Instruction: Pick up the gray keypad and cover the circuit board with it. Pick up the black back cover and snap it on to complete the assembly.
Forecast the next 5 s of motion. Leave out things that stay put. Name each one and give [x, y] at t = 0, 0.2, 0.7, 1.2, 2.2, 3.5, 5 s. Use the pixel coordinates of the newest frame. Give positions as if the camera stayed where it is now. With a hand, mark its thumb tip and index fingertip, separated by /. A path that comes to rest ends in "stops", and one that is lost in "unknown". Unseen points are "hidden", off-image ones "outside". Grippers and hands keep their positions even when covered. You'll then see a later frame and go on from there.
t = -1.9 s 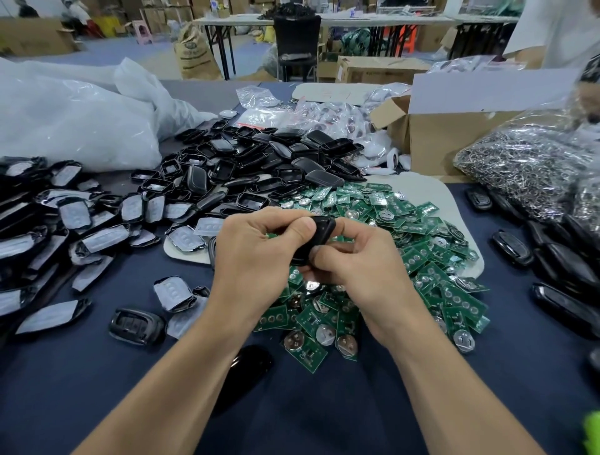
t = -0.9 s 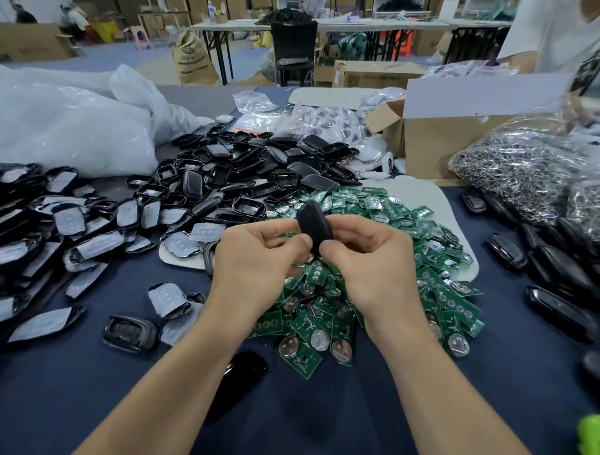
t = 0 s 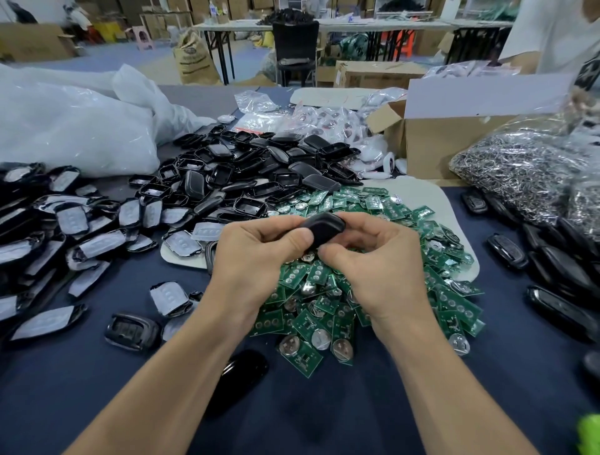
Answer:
black key fob: [320, 229] [319, 232] [335, 237] [505, 258] stops
black key fob housing: hidden hidden hidden hidden [251, 182] [319, 237] [313, 234]
green circuit board: hidden hidden hidden hidden [345, 224] [347, 221] [332, 226]
left hand: [308, 235]/[311, 220] [318, 251]/[323, 236] [307, 251]/[312, 221] [263, 234]/[269, 209] [264, 188]/[271, 173] [309, 245]/[328, 224] [293, 224]/[296, 207]
right hand: [318, 249]/[319, 218] [324, 243]/[326, 224] [341, 244]/[336, 220] [327, 246]/[331, 231] [340, 233]/[334, 214] [348, 226]/[353, 214] [341, 233]/[349, 230]

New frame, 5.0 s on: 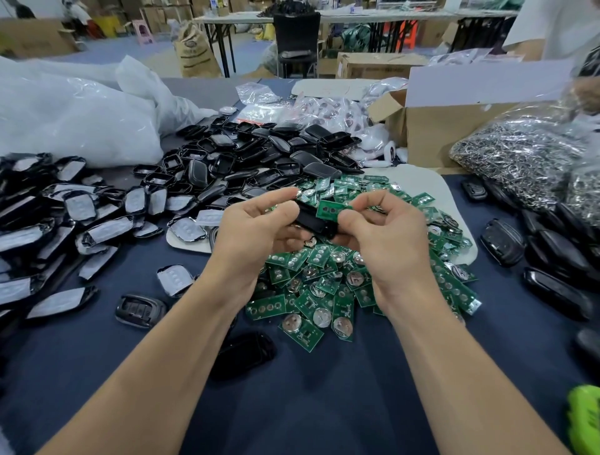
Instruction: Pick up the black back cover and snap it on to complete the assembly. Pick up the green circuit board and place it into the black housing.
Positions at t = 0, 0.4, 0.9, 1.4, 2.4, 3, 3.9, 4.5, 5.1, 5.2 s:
black key fob housing: [314, 219] [308, 203] [319, 217] [319, 221] [322, 221] [309, 217] [158, 181] [217, 183] [153, 183] [141, 185]
green circuit board: [333, 210] [343, 212] [326, 223] [325, 224] [324, 223] [310, 216] [154, 176] [216, 178] [149, 176] [136, 179]
black cover with gray keypad: [211, 218] [211, 218] [211, 218] [211, 218] [211, 218] [211, 218] [211, 224] [284, 221] [240, 231] [221, 218]
left hand: [294, 209]/[298, 193] [304, 228]/[296, 200] [310, 239]/[320, 220] [310, 241]/[317, 220] [312, 237]/[324, 229] [309, 229]/[318, 232] [170, 191]/[170, 185] [225, 195]/[228, 187] [167, 190]/[164, 187] [155, 192]/[154, 190]
right hand: [341, 217]/[349, 213] [352, 212]/[356, 204] [333, 214]/[332, 209] [330, 216]/[331, 210] [322, 216]/[329, 194] [321, 226]/[314, 210] [211, 217]/[217, 210] [294, 223]/[286, 232] [253, 226]/[239, 220] [239, 212]/[224, 207]

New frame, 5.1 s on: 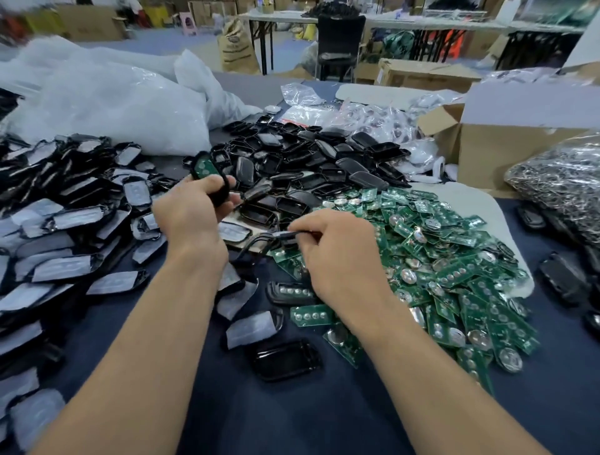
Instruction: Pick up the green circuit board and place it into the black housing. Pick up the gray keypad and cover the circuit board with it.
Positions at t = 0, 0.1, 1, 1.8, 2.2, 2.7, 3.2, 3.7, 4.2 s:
black key fob housing: [209, 177] [197, 178] [194, 178] [339, 221] [348, 219] [347, 221] [354, 228] [373, 243] [362, 236]
green circuit board: [206, 170] [193, 171] [190, 171] [341, 213] [351, 212] [349, 216] [356, 222] [376, 240] [363, 233]
black cover with gray keypad: [232, 232] [232, 232] [218, 225] [380, 255] [384, 248] [384, 243] [385, 250] [394, 265] [391, 252]
black cover with gray keypad: [289, 235] [270, 219] hidden [262, 218] stops
left hand: [220, 185]/[219, 182] [209, 186]/[209, 184] [209, 187]/[209, 184] [342, 230]/[333, 223] [354, 230]/[364, 223] [352, 231]/[364, 222] [361, 239]/[369, 232] [369, 259]/[393, 252] [377, 259]/[382, 238]
right hand: [302, 231]/[288, 223] [288, 215]/[273, 208] [227, 230]/[226, 226] [387, 264]/[383, 258] [392, 255]/[393, 243] [401, 237]/[398, 226] [387, 244]/[396, 236] [389, 259]/[399, 219] [393, 251]/[390, 254]

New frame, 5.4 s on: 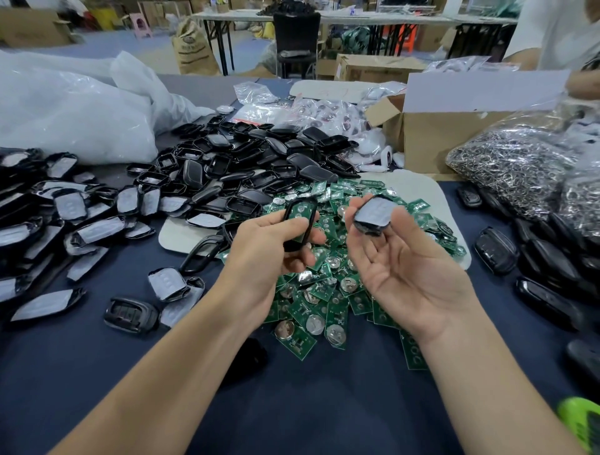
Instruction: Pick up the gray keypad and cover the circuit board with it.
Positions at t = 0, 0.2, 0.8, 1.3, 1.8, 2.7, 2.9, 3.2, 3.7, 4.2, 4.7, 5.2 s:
black key fob housing: [298, 223] [301, 224] [297, 212] [312, 225] [316, 222] [308, 223] [309, 223] [315, 227] [331, 228] [333, 226] stops
green circuit board: [300, 220] [303, 220] [299, 208] [315, 221] [319, 220] [309, 220] [311, 220] [317, 224] [332, 222] hidden hidden hidden
black cover with gray keypad: [374, 215] [376, 213] [340, 239] [341, 235] [342, 232] [338, 229] [338, 229] [335, 232] [342, 227] [341, 225] stops
left hand: [299, 222]/[312, 225] [295, 225]/[316, 226] [292, 216]/[318, 213] [305, 230]/[307, 216] [311, 223]/[337, 214] [309, 228]/[312, 215] [310, 229]/[310, 216] [315, 229]/[318, 209] [330, 243]/[335, 219] [331, 244]/[337, 216] [329, 243]/[339, 216] [326, 242]/[335, 214]
right hand: [381, 207]/[357, 201] [390, 201]/[351, 195] [351, 218]/[353, 216] [314, 229]/[347, 200] [337, 225]/[336, 212] [340, 233]/[335, 207] [335, 233]/[336, 206] [325, 239]/[332, 210] [320, 237]/[338, 212] [319, 236]/[338, 213] [317, 237]/[331, 205] [313, 234]/[334, 202]

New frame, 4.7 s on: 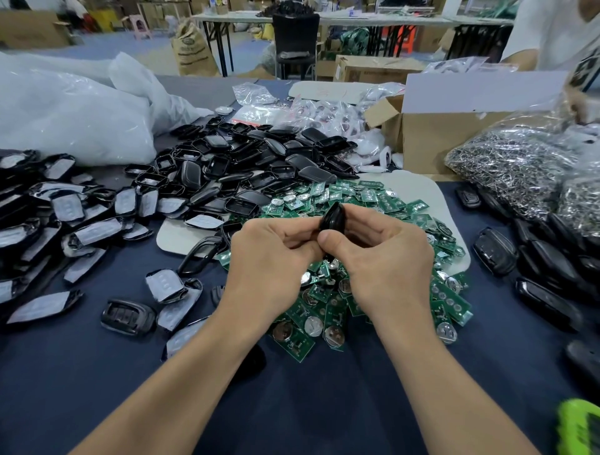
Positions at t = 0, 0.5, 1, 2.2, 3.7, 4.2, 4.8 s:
black key fob housing: [331, 223] [334, 224] [335, 226] [328, 244] [323, 241] [323, 249] [330, 246]
black cover with gray keypad: [337, 222] [340, 223] [340, 225] [330, 244] [324, 241] [323, 249] [330, 246]
left hand: [328, 245]/[338, 217] [325, 243]/[334, 215] [337, 257]/[341, 220] [330, 247]/[332, 208] [332, 251]/[320, 218] [302, 230]/[312, 236] [309, 225]/[325, 236]
right hand: [315, 238]/[330, 206] [312, 235]/[332, 203] [317, 237]/[335, 215] [329, 232]/[326, 218] [318, 268]/[318, 229] [316, 263]/[314, 202] [322, 260]/[325, 193]

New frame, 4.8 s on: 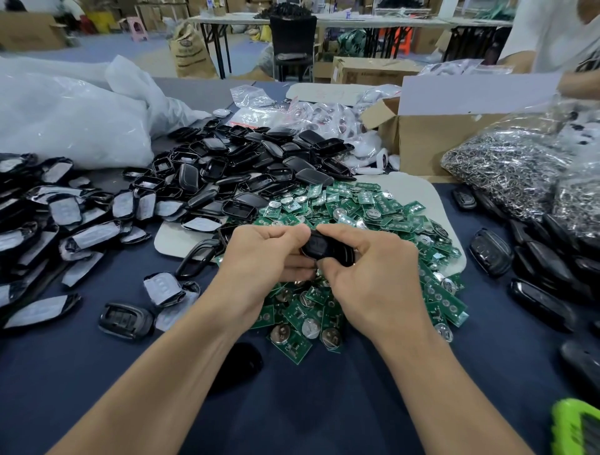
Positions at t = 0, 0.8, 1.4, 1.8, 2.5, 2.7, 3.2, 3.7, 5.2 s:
black key fob housing: [327, 249] [332, 237] [319, 229] [322, 236] [322, 248] [325, 252] [323, 233] [333, 241] [553, 161]
black cover with gray keypad: [327, 249] [332, 237] [319, 229] [322, 236] [322, 248] [325, 252] [323, 233] [333, 241] [553, 161]
left hand: [306, 228]/[321, 238] [313, 232]/[321, 219] [320, 236]/[317, 207] [315, 230]/[320, 213] [328, 236]/[328, 236] [327, 243]/[325, 250] [327, 248]/[328, 217] [327, 257]/[343, 224] [269, 224]/[277, 207]
right hand: [319, 263]/[322, 197] [324, 240]/[322, 220] [321, 238]/[321, 228] [324, 242]/[317, 221] [333, 236]/[323, 229] [334, 242]/[323, 236] [344, 238]/[337, 232] [336, 255]/[319, 231] [405, 200]/[401, 195]

